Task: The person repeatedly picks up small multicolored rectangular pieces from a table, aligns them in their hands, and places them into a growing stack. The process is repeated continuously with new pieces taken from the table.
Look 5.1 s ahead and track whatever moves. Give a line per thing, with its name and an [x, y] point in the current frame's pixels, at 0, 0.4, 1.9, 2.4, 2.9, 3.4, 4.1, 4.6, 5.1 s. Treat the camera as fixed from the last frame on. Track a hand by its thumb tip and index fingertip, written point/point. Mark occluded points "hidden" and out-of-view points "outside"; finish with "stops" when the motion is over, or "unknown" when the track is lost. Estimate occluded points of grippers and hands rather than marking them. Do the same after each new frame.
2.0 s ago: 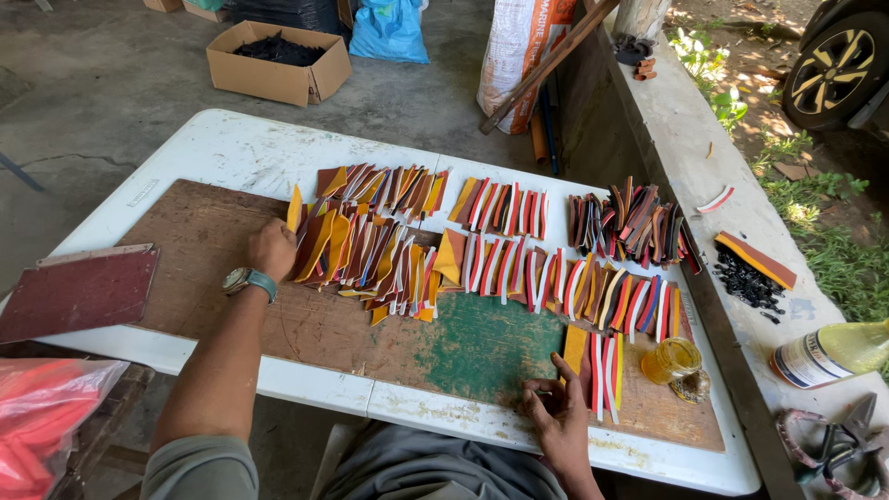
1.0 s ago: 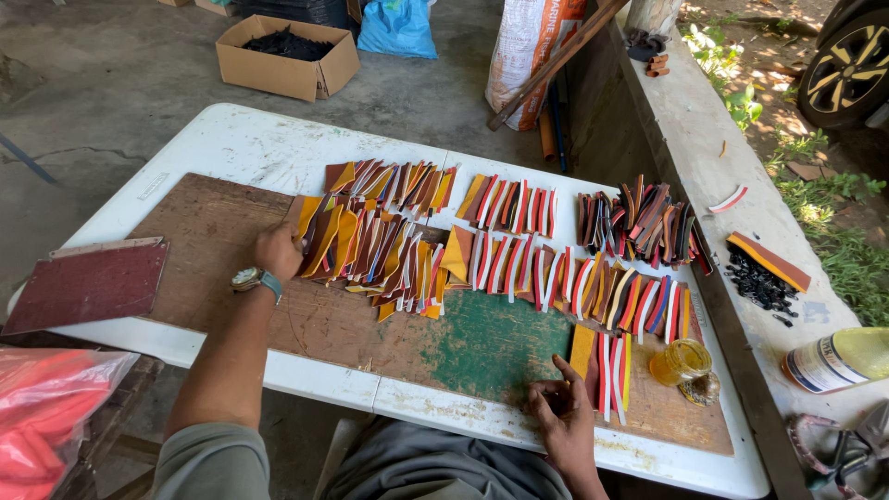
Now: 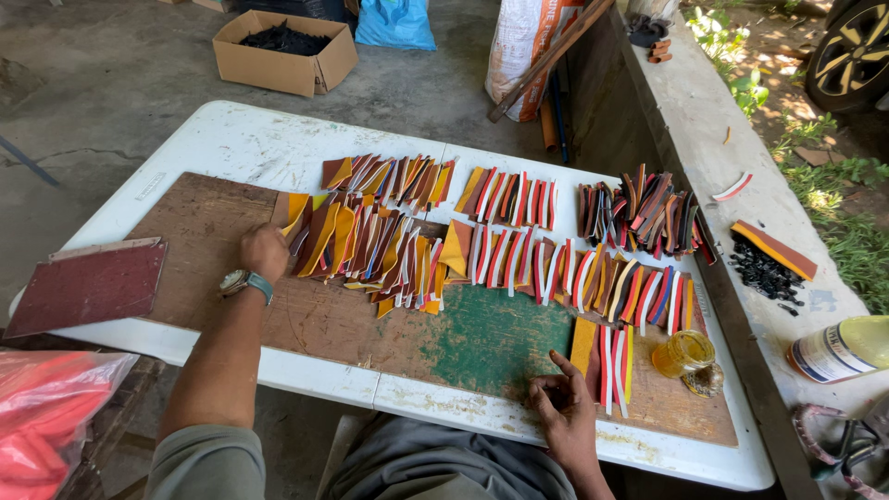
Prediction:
tan and yellow piece with purple stripe: hidden hidden [465, 380] [517, 390] [506, 369] [534, 354] [538, 336] [516, 353] [517, 363]
brown and yellow piece with red and black stripes: [290, 215] [293, 218] [299, 247] stops
left hand: [280, 227]/[279, 232] [297, 246]/[284, 241] [459, 345]/[447, 342] [501, 372]/[515, 347] [494, 356]/[504, 358] [543, 344]/[548, 328] [545, 338]/[543, 321] [490, 347]/[501, 346] [505, 361]/[505, 362]
right hand: [535, 390]/[554, 355] [534, 390]/[554, 356] [493, 392]/[521, 321] [519, 374]/[550, 324] [554, 383]/[584, 341] [551, 380]/[593, 340] [543, 397]/[597, 344] [666, 365]/[684, 329] [663, 379]/[671, 335]

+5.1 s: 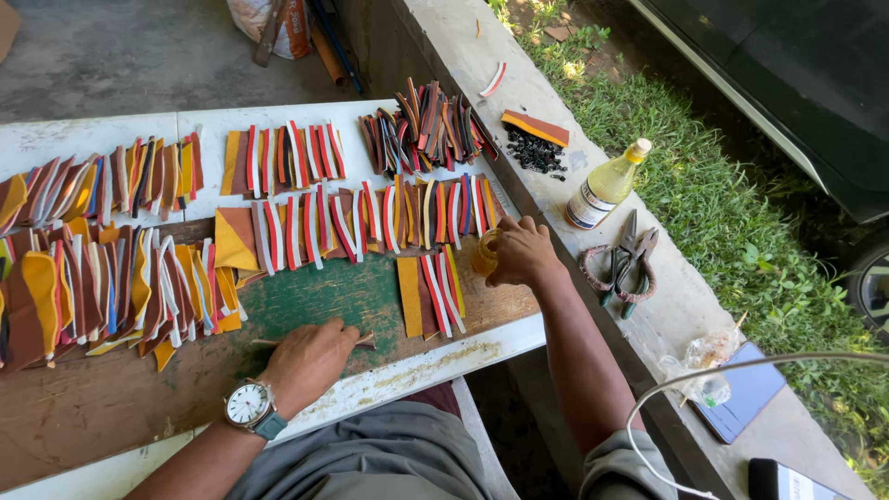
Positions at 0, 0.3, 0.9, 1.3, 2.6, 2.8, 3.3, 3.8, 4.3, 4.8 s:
tan and yellow piece with purple stripe: [354, 340] [325, 348] [346, 357] [372, 379] [358, 381] [361, 384] [362, 389] [358, 377] [354, 381] [360, 360]
left hand: [341, 344]/[341, 344] [330, 323]/[341, 301] [349, 327]/[360, 318] [380, 344]/[382, 337] [361, 349]/[376, 325] [362, 350]/[376, 330] [365, 358]/[381, 341] [357, 348]/[373, 322] [354, 345]/[368, 321] [362, 345]/[362, 323]
right hand: [493, 292]/[490, 249] [501, 290]/[499, 252] [499, 292]/[494, 259] [448, 379]/[423, 329] [410, 404]/[389, 358] [408, 394]/[393, 349] [421, 350]/[400, 299] [406, 403]/[383, 355] [402, 379]/[384, 332] [390, 363]/[417, 303]

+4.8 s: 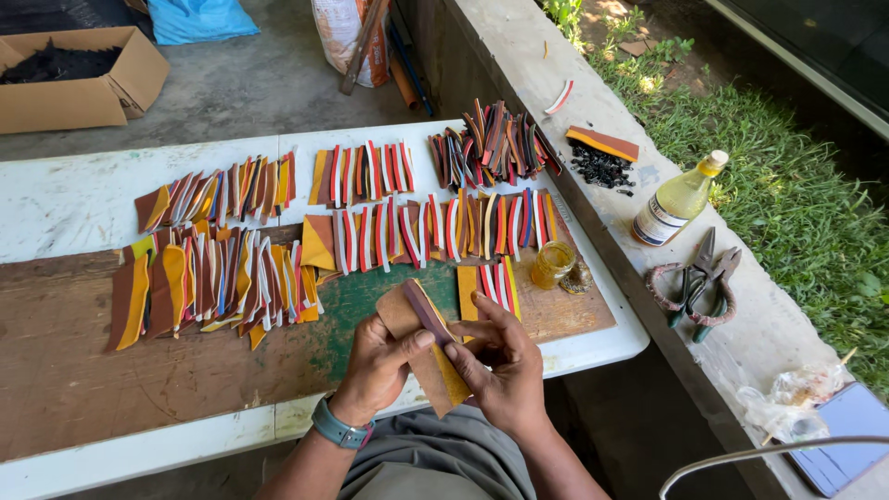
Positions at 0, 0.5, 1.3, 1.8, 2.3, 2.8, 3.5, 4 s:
tan and yellow piece with purple stripe: [424, 344] [417, 332] [403, 333] [435, 335] [442, 326] [436, 343] [422, 315] [427, 311]
left hand: [427, 330]/[427, 312] [417, 325]/[422, 307] [406, 326]/[411, 302] [436, 324]/[444, 305] [442, 315]/[450, 300] [434, 329]/[444, 307] [428, 307]/[429, 282] [433, 328]/[439, 309]
right hand: [450, 351]/[477, 298] [445, 373]/[461, 316] [553, 296]/[565, 250] [564, 301]/[560, 270] [528, 386]/[514, 327] [467, 372]/[461, 304] [455, 375]/[476, 314] [447, 380]/[467, 305]

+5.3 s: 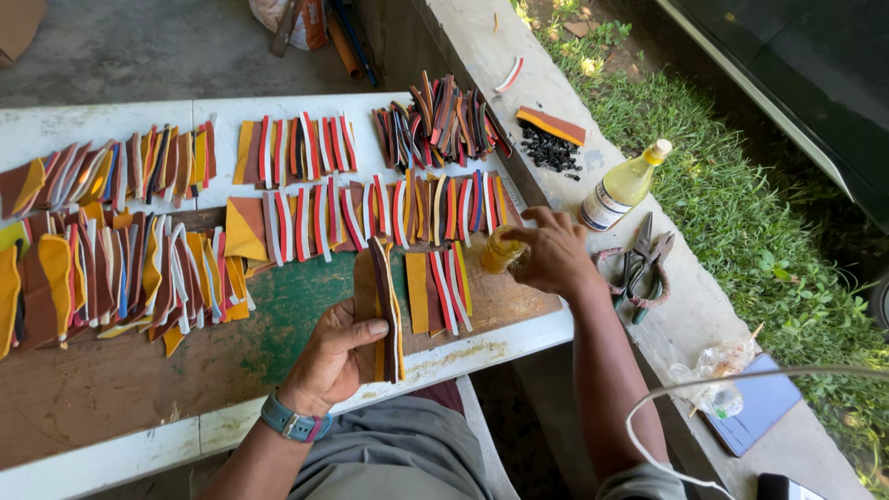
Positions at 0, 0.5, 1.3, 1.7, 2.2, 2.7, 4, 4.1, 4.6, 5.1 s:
tan and yellow piece with purple stripe: [379, 310] [386, 322] [366, 310] [367, 320] [351, 308] [355, 321] [344, 313] [344, 314] [359, 331] [365, 336]
left hand: [380, 326]/[394, 304] [387, 337]/[406, 313] [370, 324]/[382, 303] [372, 331]/[381, 309] [358, 324]/[366, 301] [361, 336]/[371, 314] [360, 327]/[363, 308] [361, 326]/[362, 308] [373, 344]/[381, 321] [377, 351]/[385, 328]
right hand: [522, 278]/[502, 247] [448, 402]/[421, 345] [422, 401]/[394, 374] [415, 393]/[392, 341] [410, 460]/[373, 419] [413, 416]/[382, 392] [388, 389]/[397, 348] [387, 390]/[394, 352] [396, 409]/[396, 343] [412, 413]/[407, 346]

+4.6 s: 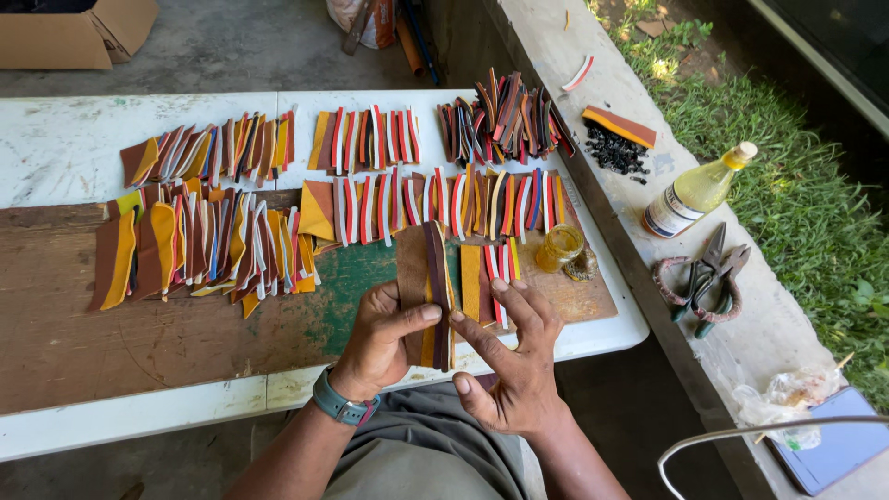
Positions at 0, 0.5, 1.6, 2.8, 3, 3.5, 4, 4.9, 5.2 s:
tan and yellow piece with purple stripe: [425, 294] [429, 301] [427, 292] [475, 274] [472, 287] stops
brown and yellow piece with red and black stripes: [113, 261] [113, 261] [113, 261] [113, 261] [113, 261] [113, 261] [151, 224] [145, 216] [46, 210]
brown piece with wide curved yellow band: [156, 250] [156, 250] [156, 250] [156, 250] [156, 250] [156, 250] [156, 250] [156, 250] [160, 272]
left hand: [435, 310]/[443, 289] [438, 316]/[446, 296] [439, 306]/[436, 268] [474, 293]/[443, 248] [473, 290]/[434, 246] [168, 278]/[158, 269] [156, 249]/[152, 246] [146, 251]/[145, 231] [53, 247]/[15, 221]
right hand: [455, 369]/[458, 309] [471, 373]/[468, 313] [545, 306]/[561, 253] [590, 291]/[612, 262] [591, 295]/[615, 264] [567, 289]/[591, 262] [563, 300]/[592, 268] [556, 302]/[585, 270] [533, 309]/[564, 269]

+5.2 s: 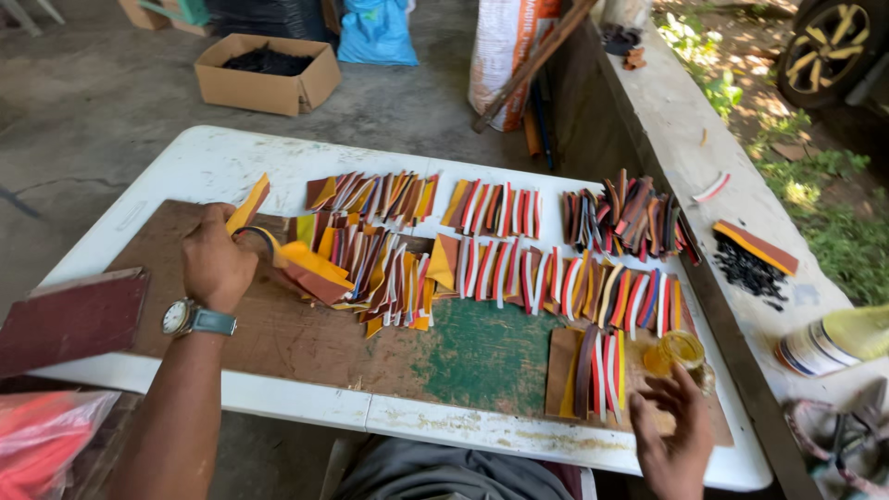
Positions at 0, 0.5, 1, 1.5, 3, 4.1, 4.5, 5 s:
brown and yellow piece with red and black stripes: [250, 207] [276, 194] [485, 381] [520, 362] [543, 345] [511, 347] [540, 367] [551, 365]
left hand: [243, 235]/[229, 210] [258, 222]/[256, 197] [454, 383]/[479, 372] [510, 369]/[512, 338] [550, 339]/[551, 330] [505, 355]/[494, 358] [549, 342]/[557, 326] [565, 346]/[571, 333]
right hand: [632, 395]/[674, 362] [581, 382]/[615, 340] [520, 404]/[558, 324] [539, 374]/[570, 336] [566, 383]/[602, 354] [686, 368]/[694, 329] [697, 381]/[718, 354] [578, 361]/[612, 324]

